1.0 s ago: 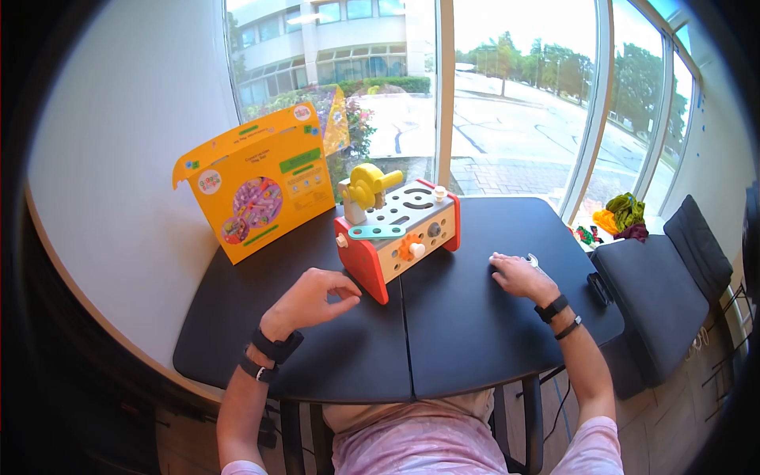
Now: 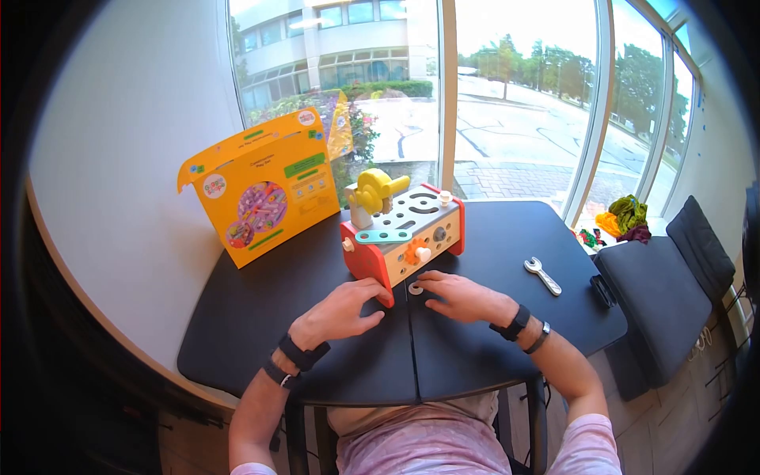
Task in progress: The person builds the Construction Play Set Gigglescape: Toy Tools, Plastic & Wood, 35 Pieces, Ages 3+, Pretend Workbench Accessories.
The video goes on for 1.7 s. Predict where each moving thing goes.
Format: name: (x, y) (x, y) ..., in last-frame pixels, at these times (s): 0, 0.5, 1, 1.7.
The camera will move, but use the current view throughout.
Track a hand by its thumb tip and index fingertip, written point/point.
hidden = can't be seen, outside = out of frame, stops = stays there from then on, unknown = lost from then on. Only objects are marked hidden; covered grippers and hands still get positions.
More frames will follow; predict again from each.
white toy wrench: (543, 275) (531, 270) (515, 286) (433, 272)
right hand: (427, 306)/(417, 286) (533, 277)/(531, 264) (516, 270)/(502, 262) (461, 280)/(457, 279)

